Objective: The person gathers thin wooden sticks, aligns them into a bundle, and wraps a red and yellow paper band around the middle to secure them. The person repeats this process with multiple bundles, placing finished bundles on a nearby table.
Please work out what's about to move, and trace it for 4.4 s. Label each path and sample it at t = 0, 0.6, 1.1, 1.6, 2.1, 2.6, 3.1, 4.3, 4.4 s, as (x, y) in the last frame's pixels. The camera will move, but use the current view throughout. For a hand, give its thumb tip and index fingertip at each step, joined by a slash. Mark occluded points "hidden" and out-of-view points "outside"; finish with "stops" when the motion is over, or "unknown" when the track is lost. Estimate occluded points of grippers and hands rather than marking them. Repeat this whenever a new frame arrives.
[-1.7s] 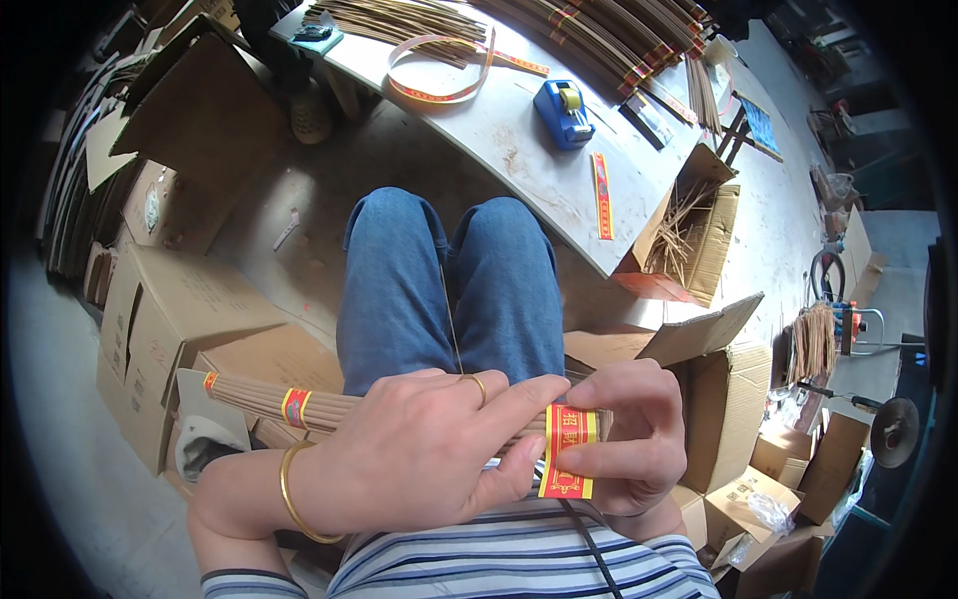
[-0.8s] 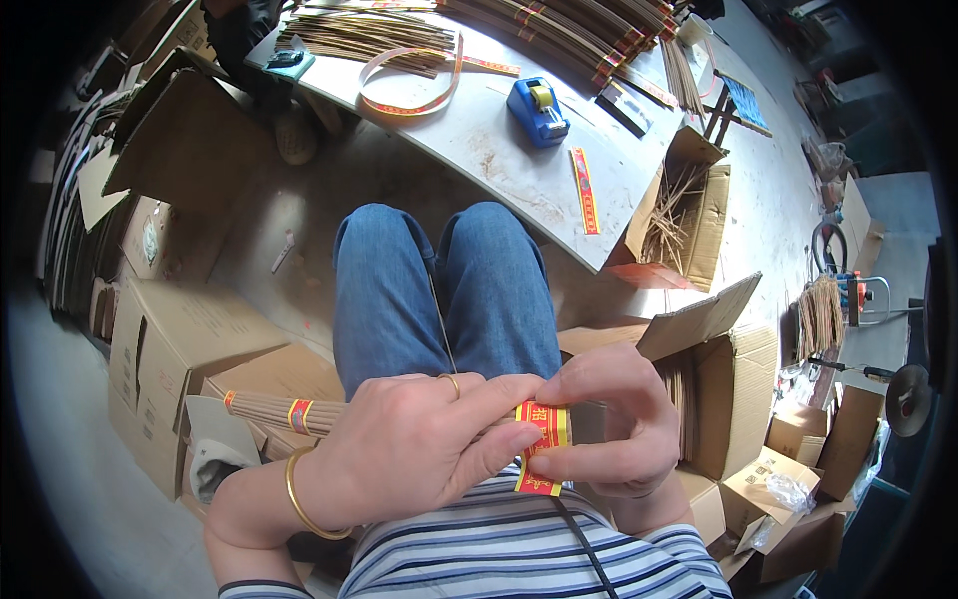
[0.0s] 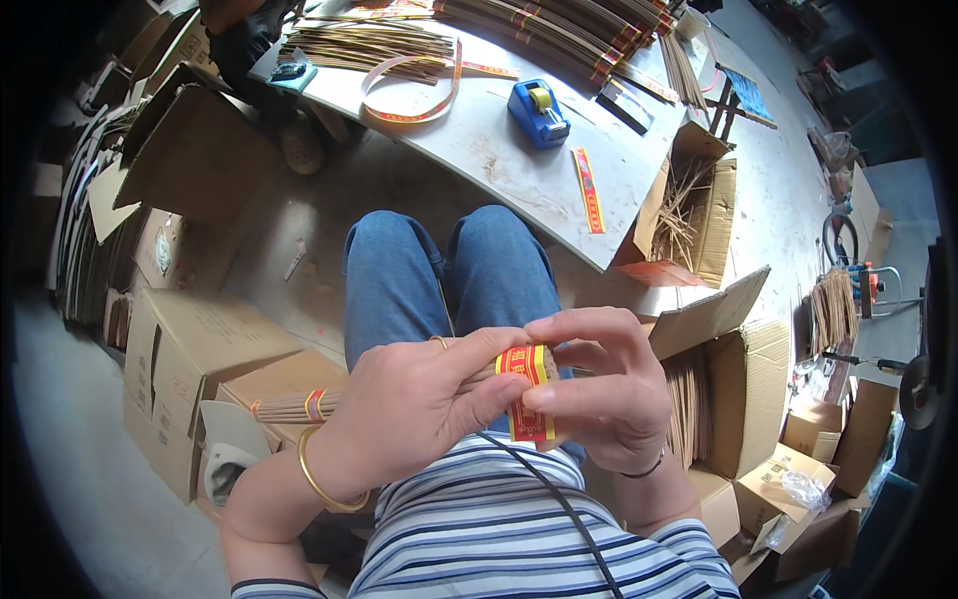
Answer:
bundle of thin wooden sticks: (341, 404) (499, 341) (495, 352) (495, 360) (507, 366) (502, 388) (476, 373) (443, 292) (442, 291)
wide red and yellow paper band: (527, 386) (481, 365) (475, 374) (468, 372) (482, 369) (498, 385) (508, 350) (453, 287) (453, 288)
left hand: (527, 391)/(523, 341) (486, 370)/(496, 301) (480, 379)/(493, 305) (462, 372)/(500, 316) (470, 371)/(518, 313) (480, 357)/(508, 282) (509, 385)/(517, 289) (447, 296)/(470, 255) (448, 296)/(470, 257)
right hand: (539, 441)/(539, 395) (497, 421)/(524, 397) (488, 418)/(516, 401) (489, 418)/(518, 400) (496, 420)/(527, 402) (508, 421)/(531, 309) (516, 373)/(544, 288) (559, 122)/(556, 133) (557, 122)/(552, 134)

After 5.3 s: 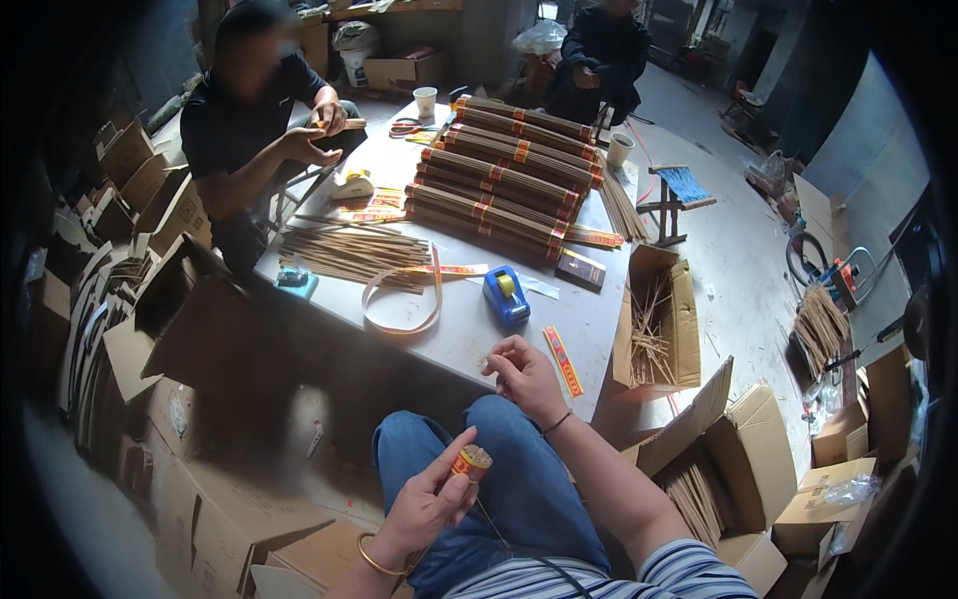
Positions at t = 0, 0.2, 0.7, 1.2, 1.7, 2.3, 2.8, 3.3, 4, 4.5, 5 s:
bundle of thin wooden sticks: (463, 473) (469, 474) (484, 528) (499, 544) (515, 550) (520, 546) (519, 544) (490, 528) (438, 504) (435, 519) (433, 526)
wide red and yellow paper band: (469, 466) (471, 467) (506, 507) (526, 519) (543, 523) (543, 519) (541, 514) (514, 505) (393, 428) (346, 443) (299, 457)
piece of clear tape: (485, 364) (525, 437) (527, 533) (541, 537) (556, 543) hidden hidden hidden hidden hidden hidden
left hand: (466, 475)/(470, 434) (469, 482)/(472, 429) (509, 530)/(498, 462) (533, 541)/(523, 471) (534, 553)/(537, 478) (538, 546)/(529, 477) (537, 539)/(525, 469) (512, 531)/(503, 452) (357, 465)/(336, 351) (285, 419)/(345, 444) (281, 422)/(354, 443)
right hand: (494, 358)/(494, 359) (532, 430)/(527, 429) (525, 528)/(527, 526) (533, 534)/(537, 530) (543, 539)/(543, 544) (539, 547)/(564, 449) (543, 536)/(546, 445) (553, 525)/(530, 444) (447, 563)/(424, 518) (474, 575)/(469, 554) (469, 574)/(469, 552)

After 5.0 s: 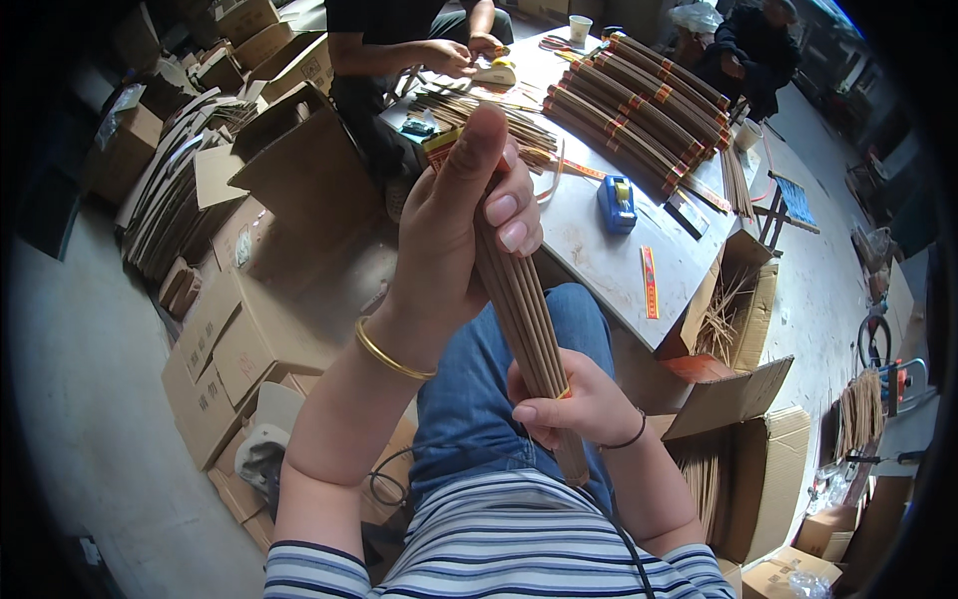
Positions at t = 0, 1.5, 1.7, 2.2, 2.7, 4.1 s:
bundle of thin wooden sticks: (519, 307) (496, 290) (495, 292) (482, 282) (497, 308) (479, 314)
wide red and yellow paper band: (443, 148) (435, 124) (438, 125) (421, 138) (419, 127) (408, 191)
left hand: (450, 104)/(503, 155) (543, 328)/(539, 234) (534, 319)/(531, 232) (491, 277)/(522, 209) (486, 200)/(508, 219) (374, 151)/(417, 174)
right hand: (512, 413)/(518, 393) (506, 415)/(503, 387) (524, 385)/(501, 384) (528, 374)/(506, 395) (498, 410)/(505, 393) (522, 443)/(525, 427)

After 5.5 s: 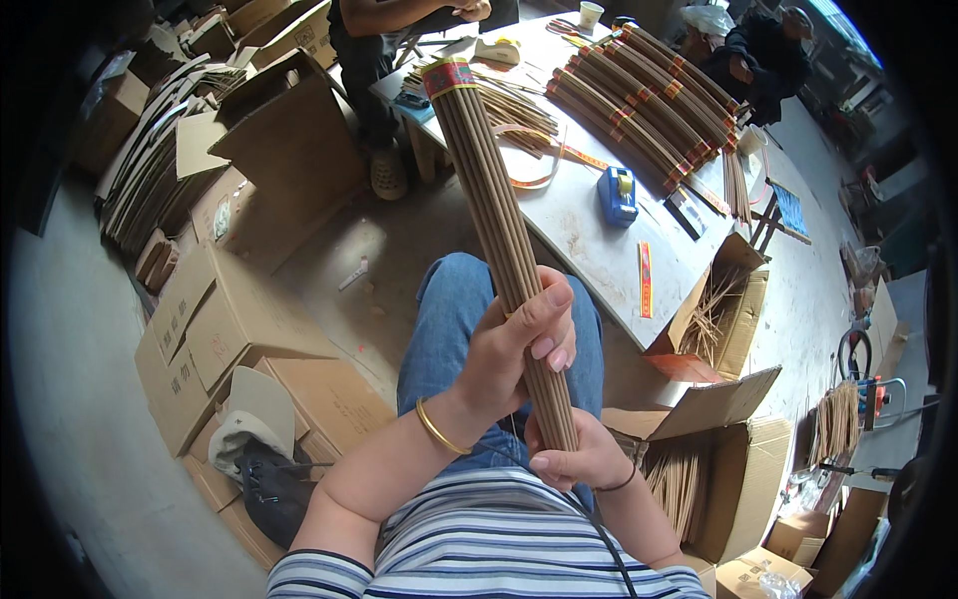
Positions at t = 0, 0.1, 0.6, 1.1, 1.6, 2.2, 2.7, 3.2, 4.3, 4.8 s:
bundle of thin wooden sticks: (513, 270) (512, 270) (510, 305) (512, 319) (524, 332) (493, 317) (505, 309) (742, 275) (687, 266) (670, 388)
wide red and yellow paper band: (448, 78) (446, 79) (442, 109) (438, 132) (479, 138) (444, 134) (437, 146) (889, 315) (726, 223) (735, 451)
left hand: (558, 284)/(567, 295) (549, 286)/(566, 294) (495, 148)/(510, 171) (477, 157)/(490, 193) (507, 189)/(514, 215) (469, 169)/(471, 193) (444, 168)/(469, 187) (578, 313)/(604, 343) (600, 366)/(590, 335) (576, 392)/(573, 373)
right hand: (531, 463)/(534, 445) (532, 467)/(534, 448) (546, 466)/(528, 429) (517, 433)/(524, 419) (552, 389)/(506, 396) (536, 442)/(496, 433) (559, 408)/(513, 397) (769, 266)/(755, 275) (695, 281)/(693, 240) (676, 442)/(715, 421)

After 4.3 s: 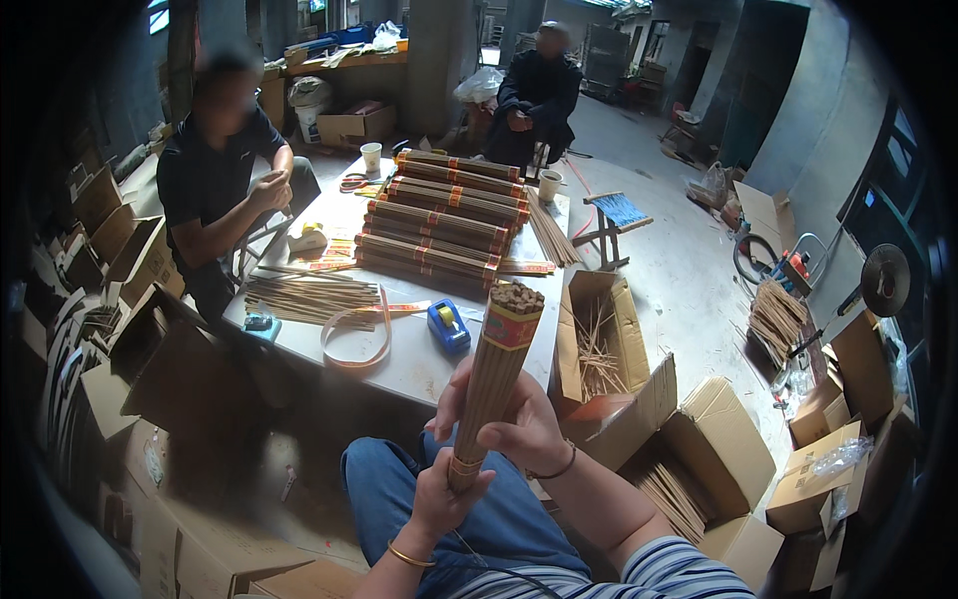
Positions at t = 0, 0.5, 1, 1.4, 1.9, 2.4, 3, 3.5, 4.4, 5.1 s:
bundle of thin wooden sticks: (488, 386) (523, 471) (505, 480) (395, 377) (440, 243) (442, 211) (434, 213) stops
wide red and yellow paper band: (510, 323) (550, 520) (512, 476) (339, 256) (371, 215) (374, 209) hidden hidden hidden hidden
short red and yellow label strip: (503, 378) (503, 378) (503, 378) (503, 378) (503, 378) (503, 378) (503, 378) (506, 378) (512, 378) (473, 369)
long curled red and yellow label strip: (359, 364) (359, 364) (359, 364) (359, 364) (359, 364) (359, 364) (372, 343) (370, 364) (401, 350) (364, 324)
left hand: (492, 477)/(472, 459) (491, 503)/(479, 491) (494, 518)/(487, 507) (456, 436)/(450, 429) (464, 342)/(443, 316) (441, 326)/(430, 310) (380, 352)/(367, 336) (348, 354)/(334, 334) (389, 338)/(372, 315) (440, 345)/(450, 341)
right hand: (470, 419)/(461, 384) (482, 542)/(513, 513) (513, 558)/(491, 456) (448, 468)/(443, 421) (507, 286)/(509, 264) (495, 220)/(495, 197) (467, 361)/(475, 317) (461, 352)/(475, 308) (525, 403)/(530, 385) (475, 382)/(477, 381)

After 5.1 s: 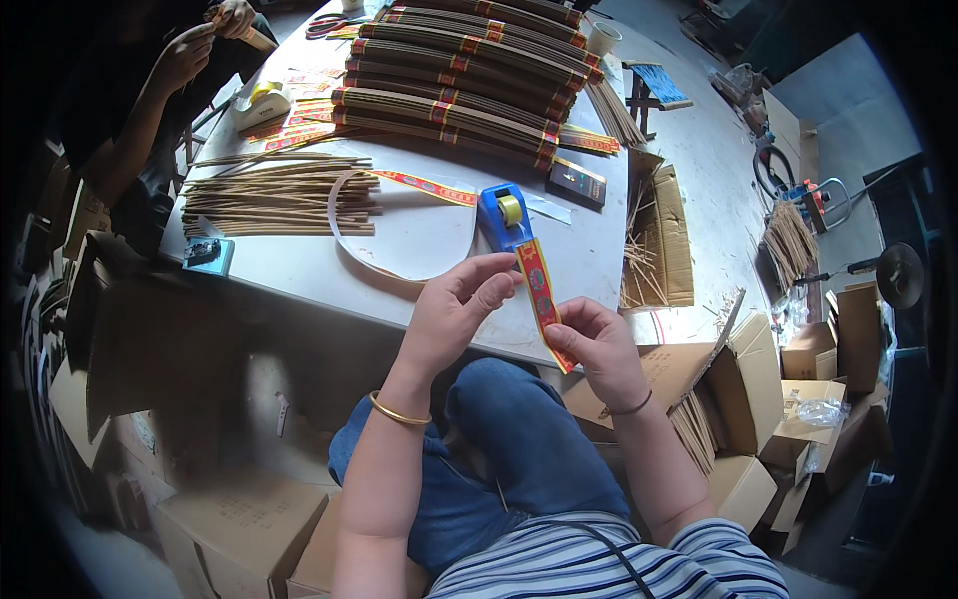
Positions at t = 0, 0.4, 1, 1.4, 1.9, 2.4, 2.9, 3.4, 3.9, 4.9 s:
short red and yellow label strip: (543, 304) (506, 315) (522, 290) (544, 303) (528, 297) stops
long curled red and yellow label strip: (404, 279) (404, 279) (404, 279) (425, 281) (388, 277) (230, 281) (254, 402) (523, 569) (600, 527) (663, 565)
left hand: (506, 277)/(509, 259) (488, 265)/(498, 268) (460, 261)/(472, 273) (390, 253)/(379, 247) (341, 245)/(320, 225) (330, 242)/(279, 228) (272, 315)/(229, 303) (305, 509)/(296, 514) (368, 520)/(360, 522) (574, 467)/(564, 453)
right hand: (550, 329)/(547, 320) (533, 351)/(530, 347) (583, 308)/(575, 297) (593, 307)/(600, 295) (446, 228)/(442, 202) (389, 172)/(383, 177) (406, 366)/(405, 365) (616, 421)/(609, 403) (679, 412)/(666, 384) (683, 415)/(683, 367)

